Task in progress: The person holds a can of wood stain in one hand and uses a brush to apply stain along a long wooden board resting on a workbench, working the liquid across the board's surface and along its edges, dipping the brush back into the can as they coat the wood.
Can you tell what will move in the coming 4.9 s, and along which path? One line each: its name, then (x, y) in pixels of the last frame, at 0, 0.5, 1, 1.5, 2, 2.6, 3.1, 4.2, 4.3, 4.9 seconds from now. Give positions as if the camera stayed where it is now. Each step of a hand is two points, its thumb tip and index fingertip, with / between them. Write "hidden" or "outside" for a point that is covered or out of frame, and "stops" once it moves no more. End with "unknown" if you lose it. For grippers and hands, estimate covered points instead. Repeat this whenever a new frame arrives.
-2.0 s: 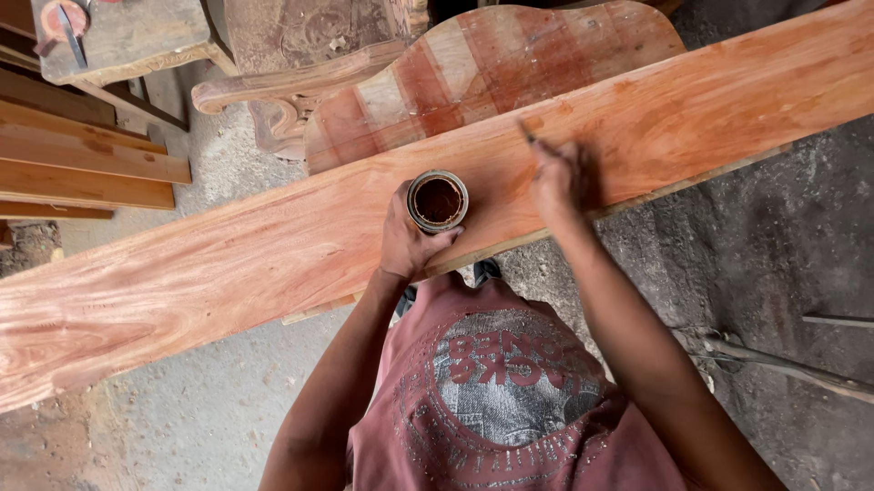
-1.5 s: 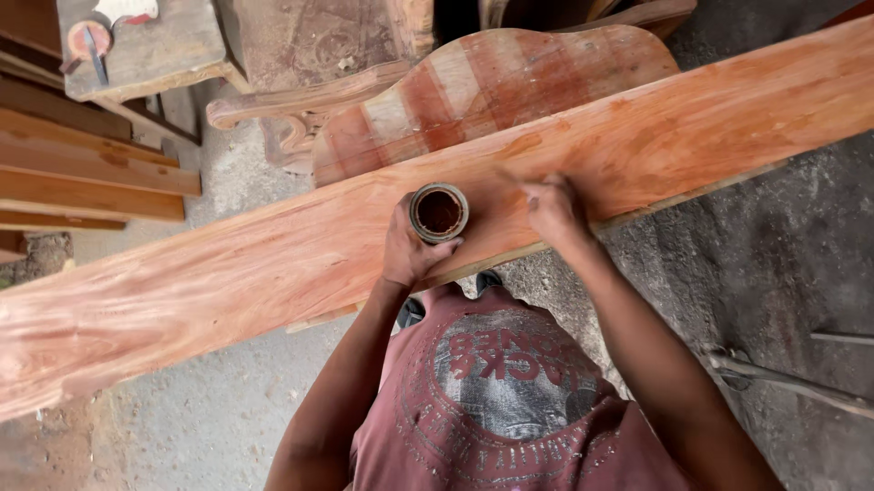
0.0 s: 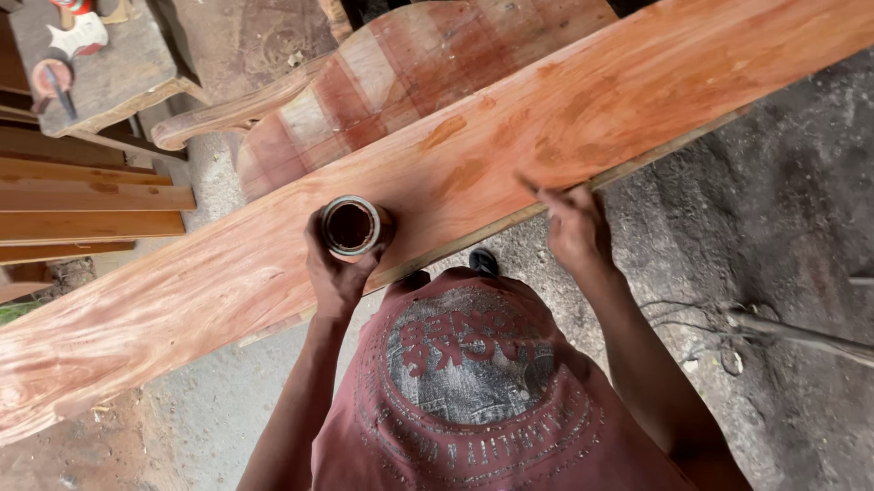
open metal can of wood stain: (352, 228) (403, 223) (412, 217) (406, 214) (418, 224) (412, 214) (415, 210) (377, 211) stops
small knife-like stain brush: (533, 188) (436, 226) (424, 219) (443, 217) (432, 221) (452, 223) (452, 238) (561, 140) (557, 142) (554, 142)
left hand: (381, 243)/(322, 210) (413, 248)/(378, 194) (412, 252)/(394, 185) (414, 240)/(384, 181) (420, 252)/(413, 190) (409, 250)/(397, 182) (416, 244)/(398, 180) (398, 207)/(364, 177) stops
right hand: (557, 211)/(544, 189) (480, 239)/(465, 221) (432, 223)/(427, 222) (477, 219)/(471, 210) (439, 222)/(435, 222) (480, 224)/(478, 219) (480, 242)/(480, 236) (575, 171)/(571, 150) (571, 167)/(566, 150) (573, 158)/(559, 144)

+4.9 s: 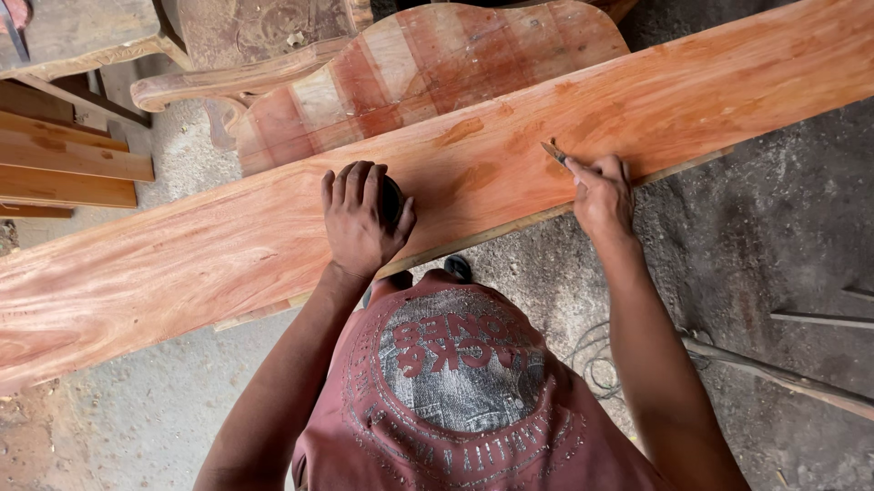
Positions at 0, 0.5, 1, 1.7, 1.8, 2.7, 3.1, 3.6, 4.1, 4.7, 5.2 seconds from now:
open metal can of wood stain: (389, 202) (390, 202) (390, 200) (386, 200) (380, 205) (317, 372) (270, 433) outside outside outside outside
small knife-like stain brush: (559, 157) (560, 163) (572, 152) (540, 199) (539, 213) (468, 234) (415, 294) (326, 326) (228, 292) (273, 244) (283, 342)
left hand: (409, 201)/(381, 165) (409, 200)/(381, 165) (408, 199)/(380, 165) (407, 212)/(371, 161) (396, 223)/(355, 163) (346, 373)/(272, 371) (297, 436)/(228, 432) outside outside outside outside
right hand: (575, 174)/(564, 160) (583, 173)/(568, 159) (581, 173)/(572, 159) (552, 212)/(550, 199) (550, 227)/(548, 213) (486, 237)/(480, 226) (436, 302)/(429, 288) (348, 332)/(338, 319) (246, 292)/(241, 282) (282, 259)/(287, 248) (286, 362)/(295, 348)

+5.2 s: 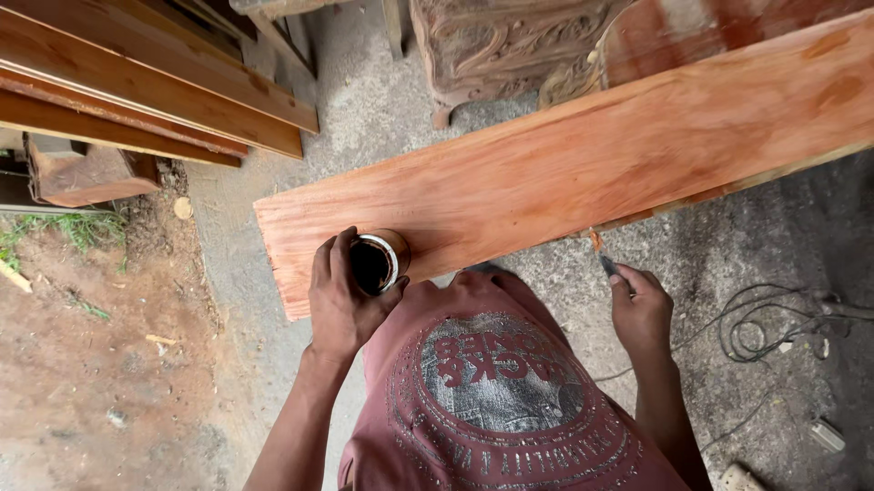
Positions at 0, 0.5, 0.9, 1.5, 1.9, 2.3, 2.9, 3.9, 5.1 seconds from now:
open metal can of wood stain: (378, 261) (409, 232) (400, 227) stops
small knife-like stain brush: (605, 259) (600, 214) (564, 169) (545, 158) (541, 156) (542, 154) (545, 158) (563, 147) (582, 144)
left hand: (401, 284)/(348, 229) (429, 242)/(386, 200) (413, 217)/(389, 208) stops
right hand: (615, 277)/(618, 265) (616, 230)/(612, 213) (584, 182)/(574, 164) (577, 173)/(557, 158) (563, 175)/(552, 163) (559, 175)/(546, 162) (563, 183)/(553, 170) (591, 159)/(576, 147) (604, 162)/(592, 145)

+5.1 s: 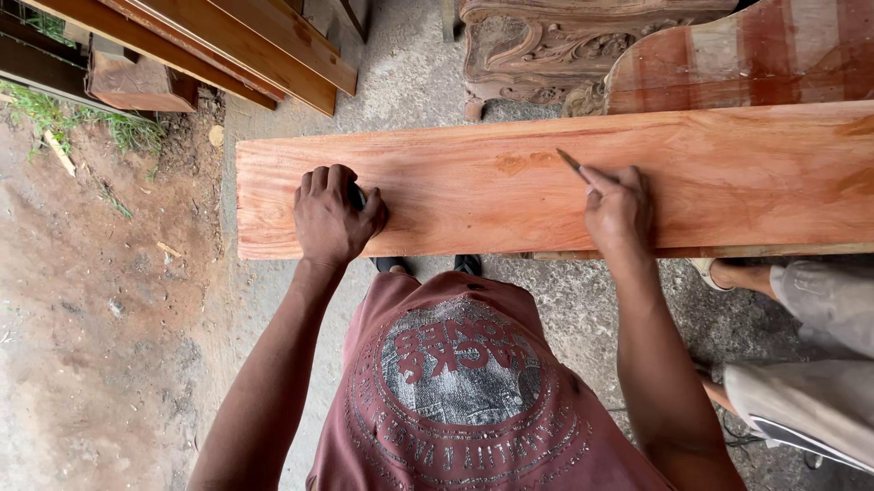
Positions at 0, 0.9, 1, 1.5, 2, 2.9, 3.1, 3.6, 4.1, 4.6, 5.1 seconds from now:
open metal can of wood stain: (355, 196) (351, 196) (351, 197) (352, 209) (357, 209) (342, 214) (300, 210) (300, 209) stops
small knife-like stain brush: (574, 165) (569, 222) (571, 236) (516, 279) (517, 275) (463, 281) (452, 266) (424, 274) (415, 263) (410, 266) (398, 267)
left hand: (377, 193)/(351, 181) (382, 206)/(338, 171) (375, 222)/(337, 163) (373, 237)/(345, 166) (377, 235)/(354, 166) (343, 249)/(331, 182) (313, 241)/(288, 183) (314, 243)/(287, 180) (316, 244)/(288, 177) (315, 240)/(288, 176) (316, 244)/(294, 182)
right hand: (591, 190)/(583, 169) (578, 243)/(579, 227) (583, 256)/(585, 240) (521, 301)/(525, 283) (518, 297)/(522, 277) (470, 303)/(470, 286) (450, 293)/(455, 271) (430, 305)/(430, 276) (415, 296)/(419, 271) (413, 298)/(412, 270) (404, 296)/(399, 270)

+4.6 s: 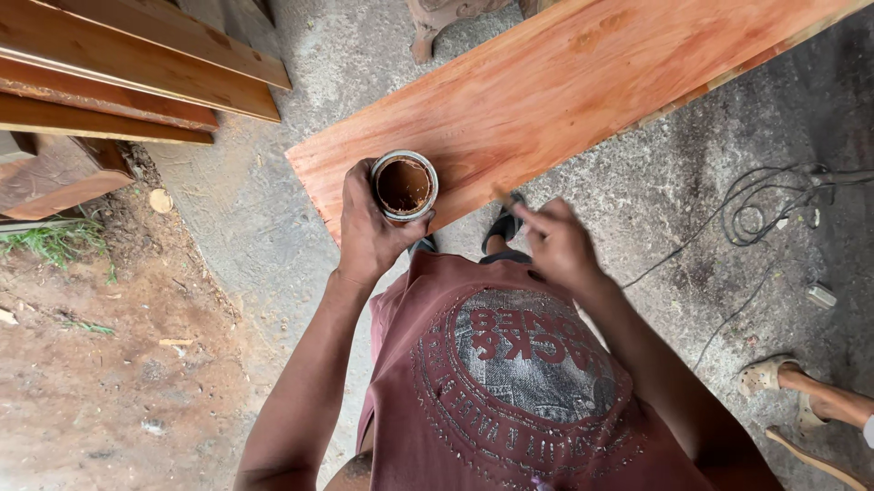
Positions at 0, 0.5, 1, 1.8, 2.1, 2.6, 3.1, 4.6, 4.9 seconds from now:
open metal can of wood stain: (404, 185) (407, 185) (406, 183) (406, 184) (404, 185) (406, 182) (411, 198) (314, 253) (313, 252)
small knife-like stain brush: (509, 202) (499, 208) (486, 213) (548, 187) (517, 199) (544, 179) (531, 194) (476, 134) (481, 129)
left hand: (428, 214)/(374, 160) (432, 217)/(382, 163) (430, 212)/(379, 160) (435, 214)/(374, 161) (435, 213)/(375, 160) (434, 211)/(375, 160) (434, 230)/(382, 170) (355, 269)/(277, 245) (352, 266)/(275, 243)
right hand: (527, 230)/(515, 204) (519, 232)/(503, 210) (508, 228)/(497, 211) (558, 215)/(552, 192) (536, 218)/(527, 197) (556, 202)/(544, 180) (558, 215)/(541, 193) (495, 153)/(476, 130) (504, 150)/(486, 131)

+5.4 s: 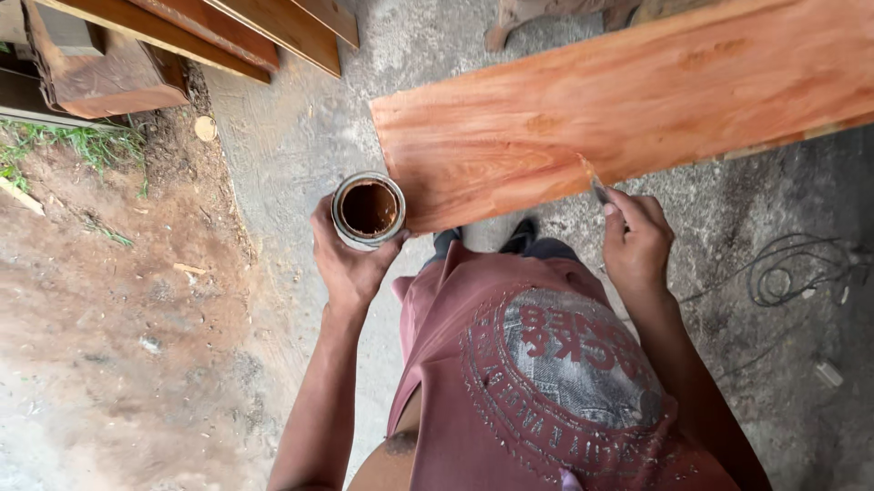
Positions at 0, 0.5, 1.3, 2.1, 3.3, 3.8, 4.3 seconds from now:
open metal can of wood stain: (369, 209) (344, 234) (300, 200) (319, 174) (310, 174) (325, 179) (353, 197)
small knife-like stain brush: (598, 188) (616, 251) (594, 255) (525, 167) (529, 169) (467, 188) (352, 186)
left hand: (404, 233)/(337, 196) (383, 252)/(305, 222) (336, 231)/(273, 179) (340, 209)/(294, 144) (328, 209)/(286, 145) (329, 217)/(304, 147) (352, 232)/(333, 155)
right hand: (612, 208)/(612, 192) (626, 270)/(630, 254) (598, 276)/(603, 261) (540, 203)/(533, 178) (535, 196)/(536, 172) (477, 207)/(466, 173) (374, 213)/(373, 188)

